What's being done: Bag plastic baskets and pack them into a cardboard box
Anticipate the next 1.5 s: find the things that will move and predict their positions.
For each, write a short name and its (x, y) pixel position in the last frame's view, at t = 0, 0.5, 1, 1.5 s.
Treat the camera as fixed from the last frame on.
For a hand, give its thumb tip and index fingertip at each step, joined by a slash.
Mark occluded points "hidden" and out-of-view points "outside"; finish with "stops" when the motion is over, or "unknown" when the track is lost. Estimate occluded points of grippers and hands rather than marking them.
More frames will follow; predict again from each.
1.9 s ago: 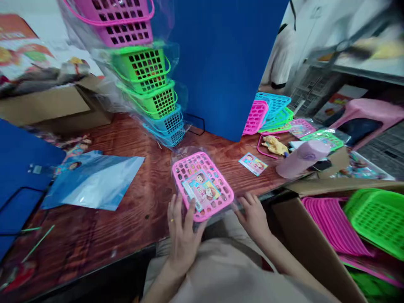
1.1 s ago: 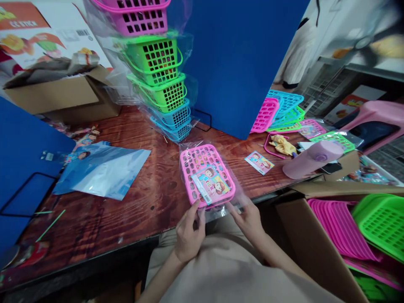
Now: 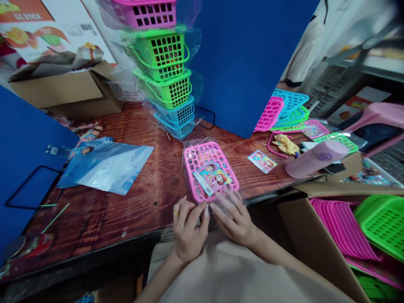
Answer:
left hand: (203, 208)/(206, 205) (204, 209)/(207, 206) (204, 210)/(208, 209) (199, 174)/(201, 164)
right hand: (219, 216)/(211, 208) (219, 212)/(212, 199) (206, 203)/(200, 183) (227, 229)/(222, 222)

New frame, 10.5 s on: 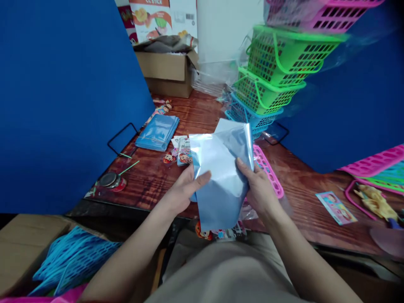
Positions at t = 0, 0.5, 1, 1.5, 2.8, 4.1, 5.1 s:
loose bunch of light blue plastic bags: (221, 175) (192, 193) (201, 192) (184, 190) (189, 186) (192, 189) (156, 193)
left hand: (207, 167)/(212, 158) (187, 173)/(187, 169) (182, 202)/(189, 199) (155, 213)/(155, 209) (168, 210)/(172, 205) (178, 191)/(172, 179) (148, 195)/(132, 202)
right hand: (238, 159)/(233, 156) (210, 183)/(220, 165) (214, 201)/(201, 200) (211, 195)/(211, 198) (212, 202)/(210, 200) (204, 222)/(205, 210) (169, 197)/(170, 179)

